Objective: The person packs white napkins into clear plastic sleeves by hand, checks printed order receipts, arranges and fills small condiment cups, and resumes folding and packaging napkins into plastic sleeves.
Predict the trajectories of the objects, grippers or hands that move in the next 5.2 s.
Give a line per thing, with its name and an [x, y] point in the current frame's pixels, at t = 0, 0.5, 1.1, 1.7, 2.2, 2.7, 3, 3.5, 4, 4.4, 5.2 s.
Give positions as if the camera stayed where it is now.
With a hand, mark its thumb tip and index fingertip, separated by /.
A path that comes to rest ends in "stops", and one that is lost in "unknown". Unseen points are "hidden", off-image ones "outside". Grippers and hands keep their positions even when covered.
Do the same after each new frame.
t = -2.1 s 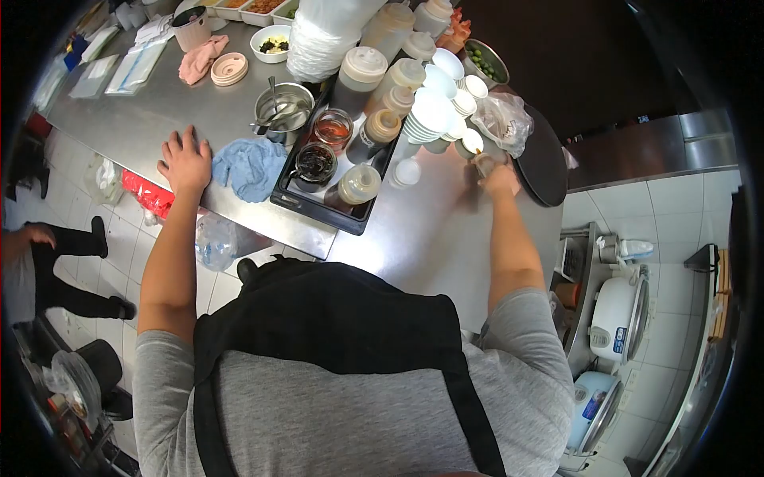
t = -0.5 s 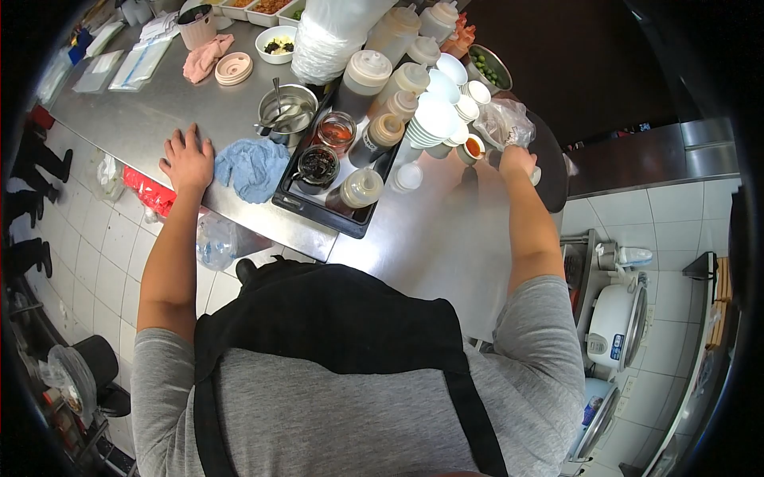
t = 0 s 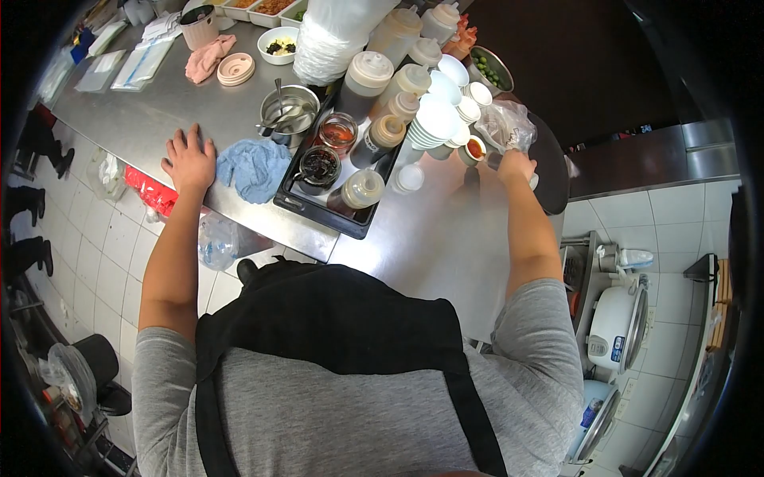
translucent squeeze bottle of yellowish sauce: [528, 178] [488, 173] [436, 167] [375, 165] stops
left hand: [207, 142]/[193, 125] [207, 142]/[193, 125] [207, 151]/[185, 125] [164, 146]/[159, 115] [166, 148]/[165, 119] [166, 146]/[165, 117] [168, 147]/[166, 119] [172, 151]/[169, 126] [179, 247]/[162, 217] [179, 319]/[158, 301] [131, 316]/[119, 302]
right hand: [508, 161]/[509, 159] [484, 178]/[496, 175] [443, 173]/[467, 147] [346, 84]/[342, 75] [310, 11]/[312, 12] outside outside [420, 82]/[419, 74] [490, 141]/[488, 142] [486, 133]/[489, 137] outside

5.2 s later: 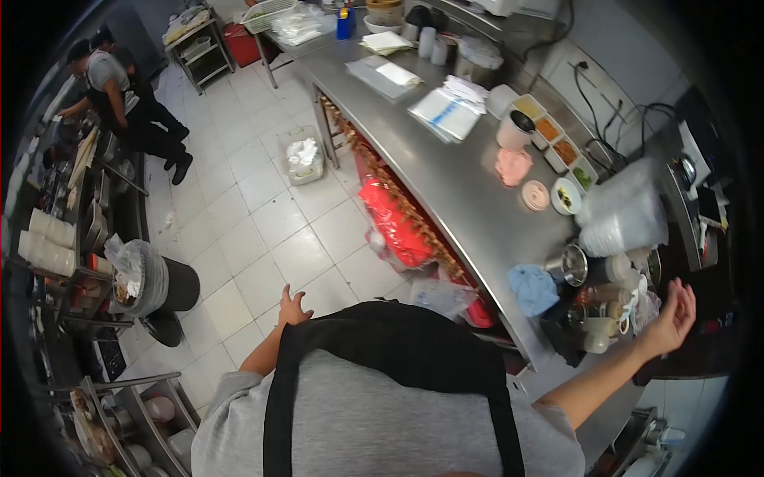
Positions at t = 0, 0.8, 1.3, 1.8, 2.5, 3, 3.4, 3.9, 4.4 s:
left hand: [310, 313]/[302, 293] [259, 216]/[253, 204] [312, 86]/[321, 64] [347, 65]/[350, 63] [364, 57]/[363, 57] [362, 30]/[370, 27] [360, 66]/[366, 67] [354, 68]/[362, 69] [352, 67]/[358, 66]
right hand: [674, 290]/[682, 289] [390, 104]/[382, 88] [381, 82]/[382, 82] [381, 85]/[383, 80] [403, 76]/[407, 83] [402, 76]/[408, 80] [392, 59]/[402, 54] [372, 80]/[370, 71] [366, 79]/[368, 72]

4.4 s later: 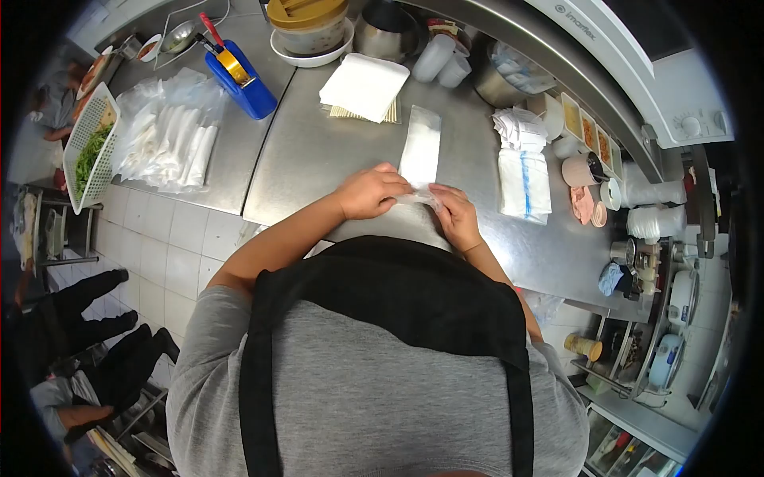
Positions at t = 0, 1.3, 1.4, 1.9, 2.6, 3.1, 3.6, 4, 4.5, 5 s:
left hand: [392, 197]/[409, 193] [394, 214]/[404, 202] [395, 214]/[403, 203] [394, 199]/[406, 190] [385, 212]/[399, 198] [397, 201]/[403, 192] [398, 194]/[394, 192] [402, 190]/[389, 192] [405, 165]/[392, 175] [405, 161]/[392, 168]
right hand: [435, 209]/[429, 196] [416, 212]/[422, 206] [416, 213]/[422, 208] [408, 219]/[412, 212] [438, 209]/[429, 203] [434, 206]/[430, 191] [432, 184]/[433, 178] [425, 195]/[428, 183] [424, 163]/[429, 168] [418, 150]/[427, 150]

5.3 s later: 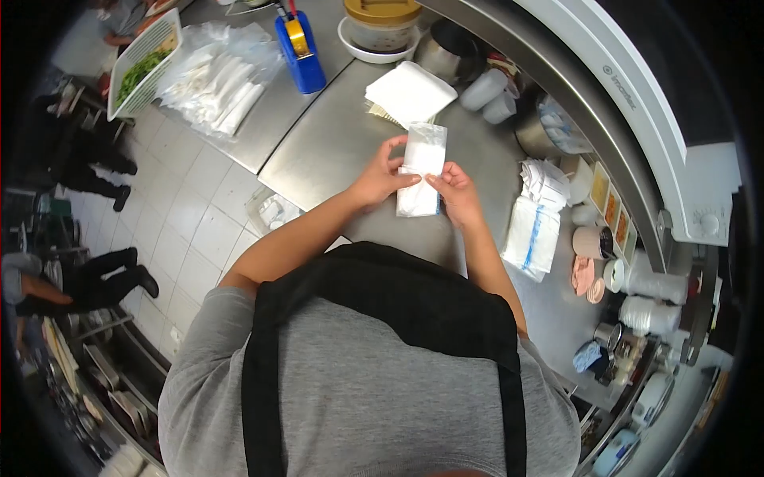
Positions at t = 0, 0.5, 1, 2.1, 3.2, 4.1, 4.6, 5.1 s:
clear plastic sleeve with white napkin: [421, 169] [330, 169] [201, 152] [204, 133] [213, 149] [296, 153] [471, 160] [435, 157]
left hand: [417, 176]/[409, 147] [332, 168]/[328, 159] [218, 149]/[216, 144] [223, 129]/[224, 121] [241, 145]/[241, 132] [313, 174]/[307, 135] [297, 170]/[289, 133] [175, 72]/[162, 74]
right hand: [430, 174]/[432, 170] [362, 148]/[362, 151] [298, 44]/[305, 57] [284, 104]/[290, 104] [256, 148]/[260, 133] [346, 151]/[344, 148] [497, 160]/[508, 158] [412, 168]/[423, 150]

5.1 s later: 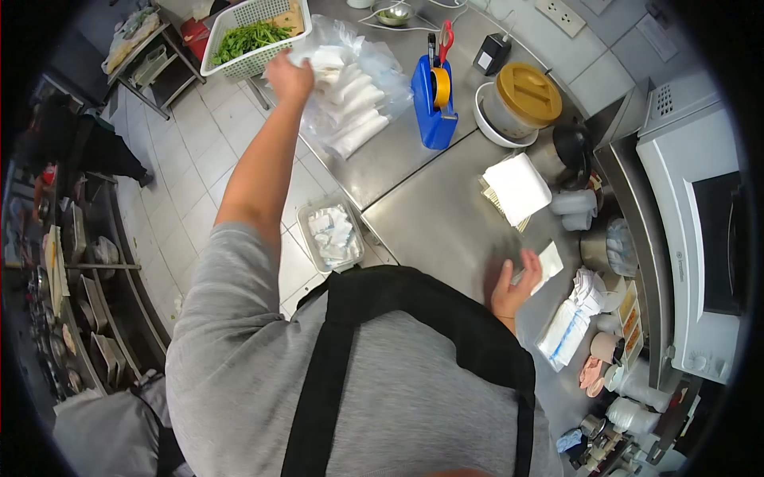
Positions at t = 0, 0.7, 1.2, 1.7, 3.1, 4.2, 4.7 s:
clear plastic sleeve with white napkin: hidden [397, 106] [455, 206] [456, 212] [463, 211] [477, 218] [474, 221]
left hand: [304, 62]/[288, 57] [432, 161]/[431, 137] [427, 176]/[425, 137] [410, 163]/[407, 159] [434, 161]/[426, 149] [438, 156]/[445, 133] [433, 192]/[452, 156]
right hand: [509, 263]/[524, 251] [438, 197]/[454, 171] [492, 236]/[490, 230] [509, 230]/[506, 226] [521, 233]/[519, 227] [527, 246]/[526, 241] [525, 246]/[525, 239]

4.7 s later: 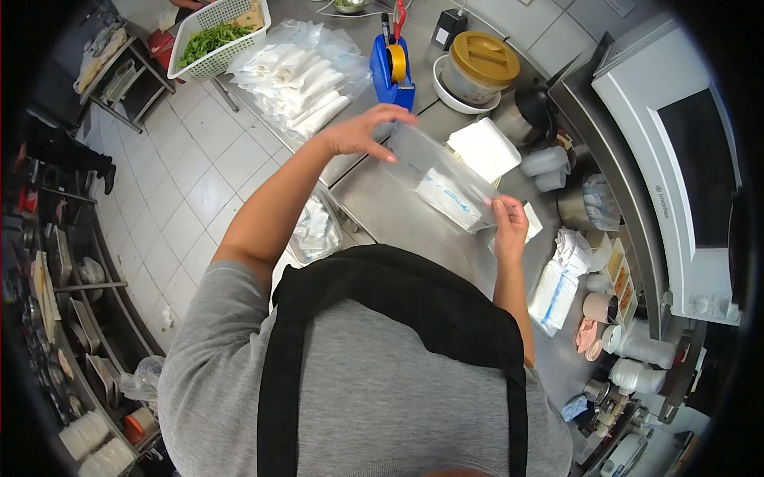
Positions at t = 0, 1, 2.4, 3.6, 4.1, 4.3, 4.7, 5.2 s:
clear plastic sleeve with white napkin: [439, 181] [402, 207] [408, 208] [410, 200] [414, 199] [416, 204] [417, 180] [417, 187]
left hand: [394, 155]/[410, 120] [339, 215]/[365, 208] [353, 206]/[386, 197] [367, 185]/[357, 189] [381, 181]/[388, 169] [388, 189]/[393, 183] [401, 215]/[404, 208] [410, 218]/[415, 213]
right hand: [496, 203]/[496, 196] [448, 241]/[441, 229] [456, 240]/[454, 236] [460, 205]/[462, 213] [457, 199]/[462, 206] [461, 201]/[466, 202] [424, 206]/[424, 188] [425, 235]/[434, 225]

